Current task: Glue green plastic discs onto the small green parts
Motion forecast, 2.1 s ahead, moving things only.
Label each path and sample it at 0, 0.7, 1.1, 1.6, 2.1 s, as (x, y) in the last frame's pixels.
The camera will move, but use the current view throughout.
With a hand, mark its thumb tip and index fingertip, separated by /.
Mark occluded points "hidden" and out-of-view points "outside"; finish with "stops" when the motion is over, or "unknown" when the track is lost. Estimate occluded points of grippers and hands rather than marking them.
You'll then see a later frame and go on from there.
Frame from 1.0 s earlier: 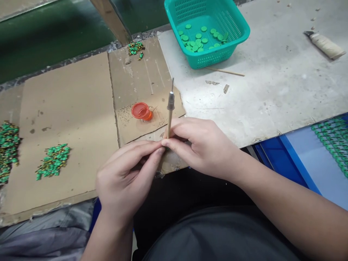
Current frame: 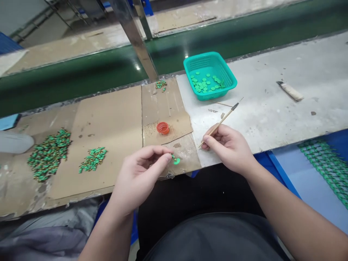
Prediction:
wooden glue applicator stick: (223, 120) (218, 127) (220, 127) (233, 130) (286, 154)
small green and gold figurine: (173, 157) (172, 168) (171, 172) (193, 142) (256, 95)
green plastic disc: (177, 161) (177, 176) (177, 181) (195, 147) (253, 100)
left hand: (175, 153)/(171, 156) (175, 164)/(173, 166) (177, 165)/(176, 166) (196, 139)/(192, 142) (267, 91)/(258, 89)
right hand: (202, 137)/(205, 142) (200, 138)/(203, 144) (202, 139)/(205, 145) (218, 134)/(215, 142) (273, 157)/(270, 165)

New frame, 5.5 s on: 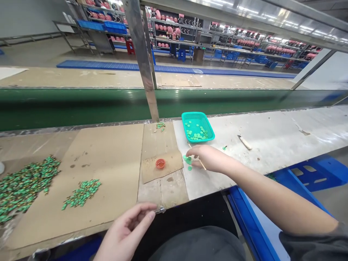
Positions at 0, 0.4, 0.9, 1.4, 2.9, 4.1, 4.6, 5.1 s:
wooden glue applicator stick: (198, 159) (203, 169) (199, 167) (200, 171) (207, 167) (202, 185) (192, 185) (198, 182)
handful of green plastic discs: (188, 159) (189, 159) (189, 159) (189, 159) (193, 166) (196, 165) (192, 166) (191, 164)
green plastic disc: hidden hidden hidden hidden (195, 175) (195, 175) (179, 178) (176, 178)
left hand: (154, 208)/(154, 207) (153, 174)/(147, 158) unknown
right hand: (193, 163)/(187, 159) (195, 167)/(191, 167) (190, 166)/(188, 165) (193, 167)/(190, 168) (203, 160)/(200, 164) (191, 179)/(189, 177) (182, 181)/(181, 178) (191, 174)/(187, 175)

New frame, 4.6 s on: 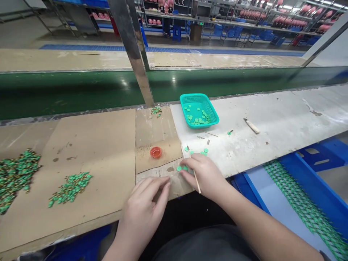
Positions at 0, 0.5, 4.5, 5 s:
wooden glue applicator stick: (194, 174) (201, 171) hidden hidden
green plastic disc: (179, 168) (174, 168) (176, 181) (176, 181)
left hand: (166, 183)/(170, 181) (174, 172)/(175, 173) (26, 171)/(16, 169) (54, 159)/(50, 157)
right hand: (182, 170)/(181, 167) (192, 162)/(187, 164) unknown

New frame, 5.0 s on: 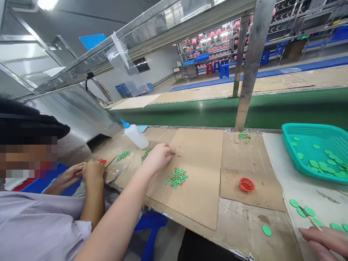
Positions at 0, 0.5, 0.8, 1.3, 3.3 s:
wooden glue applicator stick: hidden (300, 240) (295, 248) (291, 248) (283, 179)
small green and gold figurine: hidden (196, 172) (239, 208) (242, 206) hidden
left hand: (176, 150)/(174, 148) (196, 169)/(196, 167) (238, 208)/(231, 203) (244, 204)/(237, 200) unknown

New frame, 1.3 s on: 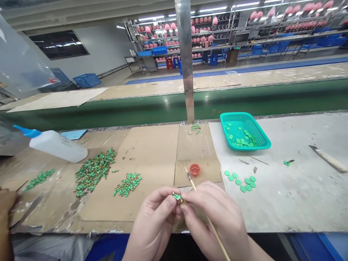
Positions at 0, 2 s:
wooden glue applicator stick: (209, 219) (215, 162)
right hand: (192, 201)/(183, 199) (197, 165)/(198, 172)

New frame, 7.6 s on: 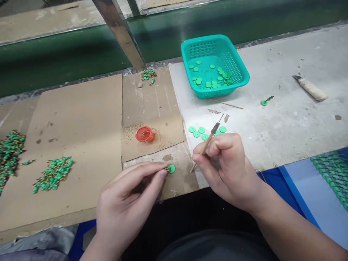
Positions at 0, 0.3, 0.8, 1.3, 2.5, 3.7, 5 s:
wooden glue applicator stick: (207, 142) (207, 142) (204, 149) (184, 147) (176, 159) (171, 168) (218, 139)
right hand: (198, 156)/(211, 161) (199, 154)/(209, 161) (196, 164)/(198, 162) (185, 165)/(178, 170) (177, 169)/(178, 180) (176, 171)/(173, 182) (194, 157)/(193, 162)

